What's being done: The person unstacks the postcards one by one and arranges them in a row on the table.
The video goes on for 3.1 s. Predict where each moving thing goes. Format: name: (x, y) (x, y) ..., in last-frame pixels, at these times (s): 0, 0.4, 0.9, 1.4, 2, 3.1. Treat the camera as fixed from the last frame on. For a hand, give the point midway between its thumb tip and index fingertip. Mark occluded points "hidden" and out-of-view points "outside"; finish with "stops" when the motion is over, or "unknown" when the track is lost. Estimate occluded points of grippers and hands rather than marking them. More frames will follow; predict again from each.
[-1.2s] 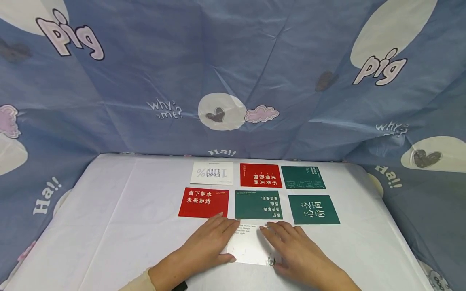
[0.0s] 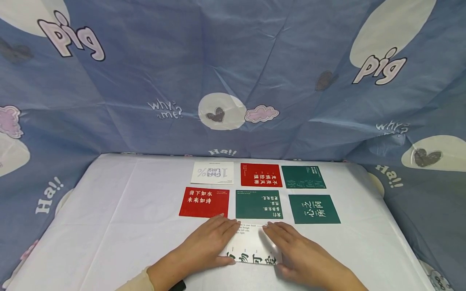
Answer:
stack of postcards with white top card and green calligraphy: (250, 241) (245, 241) (228, 243) (207, 243) (196, 239) (195, 239)
left hand: (232, 243) (225, 240) (205, 241) (186, 242) (175, 238) (175, 240)
right hand: (264, 246) (257, 248) (239, 250) (221, 248) (214, 246) (214, 248)

